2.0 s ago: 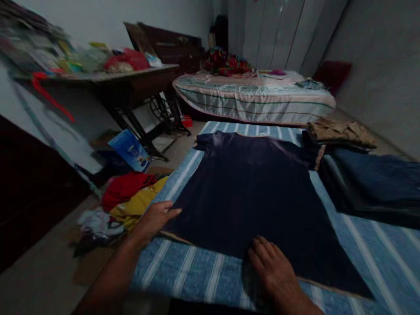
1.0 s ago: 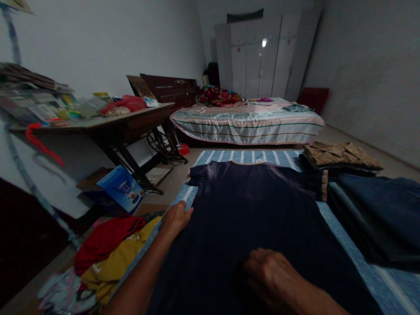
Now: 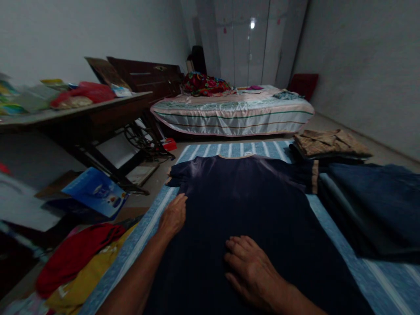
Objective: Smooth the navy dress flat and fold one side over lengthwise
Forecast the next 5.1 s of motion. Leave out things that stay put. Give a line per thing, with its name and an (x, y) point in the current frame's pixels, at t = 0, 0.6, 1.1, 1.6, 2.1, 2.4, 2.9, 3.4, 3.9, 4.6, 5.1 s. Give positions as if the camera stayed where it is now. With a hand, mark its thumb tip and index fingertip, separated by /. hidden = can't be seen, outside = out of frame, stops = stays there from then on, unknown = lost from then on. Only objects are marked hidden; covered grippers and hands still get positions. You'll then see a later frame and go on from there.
navy dress with tan trim: (243, 223) (236, 211) stops
left hand: (183, 205)/(187, 198) (199, 194)/(196, 187) (199, 193)/(189, 185) (195, 195)/(189, 187) (206, 187)/(198, 181) (203, 178)/(191, 175) (211, 166)/(204, 162) (241, 180)/(237, 173) (257, 189)/(251, 180) (259, 208)/(254, 193) (260, 212)/(254, 198)
right hand: (229, 277)/(223, 262) (228, 271)/(230, 257) (228, 272)/(229, 258) (226, 274)/(225, 259) (221, 277)/(221, 259) (221, 261)/(221, 257) (222, 256)/(220, 256) (221, 269)/(222, 257) (225, 272)/(225, 259) (227, 266)/(224, 252) outside

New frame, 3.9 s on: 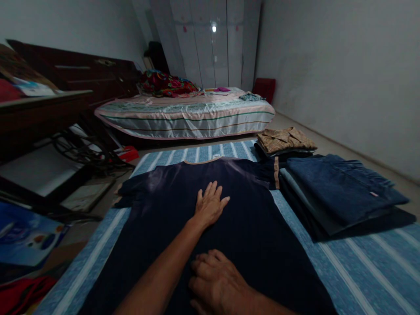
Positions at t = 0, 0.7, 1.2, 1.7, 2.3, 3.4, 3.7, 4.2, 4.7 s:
navy dress with tan trim: (205, 224) (205, 224) (205, 224) (200, 235) (199, 244) (190, 285) (194, 290) stops
left hand: (226, 198)/(221, 188) (229, 219)/(224, 203) (230, 223)/(224, 208) (281, 285)/(274, 253) outside/(335, 305) outside outside outside outside
right hand: (190, 312)/(191, 293) (192, 303)/(189, 285) outside (352, 308)/(349, 306) (330, 299)/outside outside/(334, 311) outside/(314, 298) outside/(324, 303) outside

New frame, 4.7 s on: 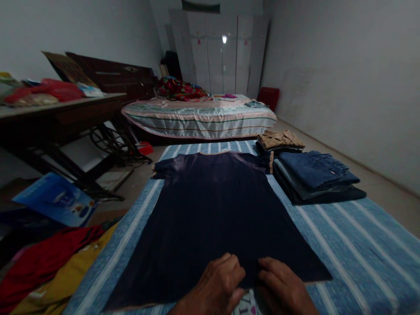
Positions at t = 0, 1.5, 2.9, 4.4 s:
left hand: (239, 294)/(241, 288) (238, 297)/(239, 294) (236, 299)/(238, 295) (242, 296)/(243, 295)
right hand: (267, 282)/(259, 277) (266, 283)/(260, 283) stops

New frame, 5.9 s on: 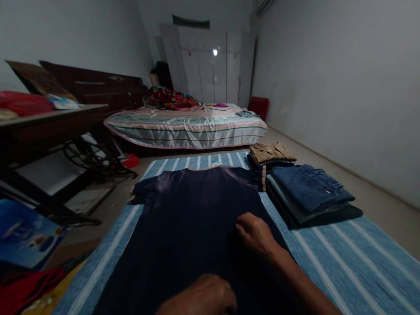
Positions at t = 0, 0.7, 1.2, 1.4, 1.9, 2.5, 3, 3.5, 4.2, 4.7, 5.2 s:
left hand: outside (241, 208)/(238, 196) (240, 210)/(240, 195) (243, 210)/(238, 195) (244, 211)/(240, 194) (245, 211)/(239, 197) (236, 194)/(230, 186) (232, 194)/(227, 186) unknown
right hand: (240, 226)/(237, 227) (245, 204)/(247, 197) (234, 199)/(233, 193) (237, 202)/(238, 195) (235, 192)/(233, 188) (241, 191)/(241, 187) stops

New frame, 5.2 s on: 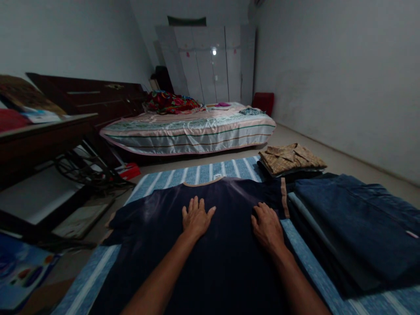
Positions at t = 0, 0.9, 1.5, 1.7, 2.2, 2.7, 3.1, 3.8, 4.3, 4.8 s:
left hand: (213, 207)/(203, 200) (247, 189)/(240, 181) (252, 188)/(250, 182) (255, 192)/(252, 184) (243, 190)/(237, 182) (242, 190)/(233, 181) (243, 190)/(233, 182) (239, 188)/(233, 182) (234, 194)/(227, 186) (234, 192)/(228, 187)

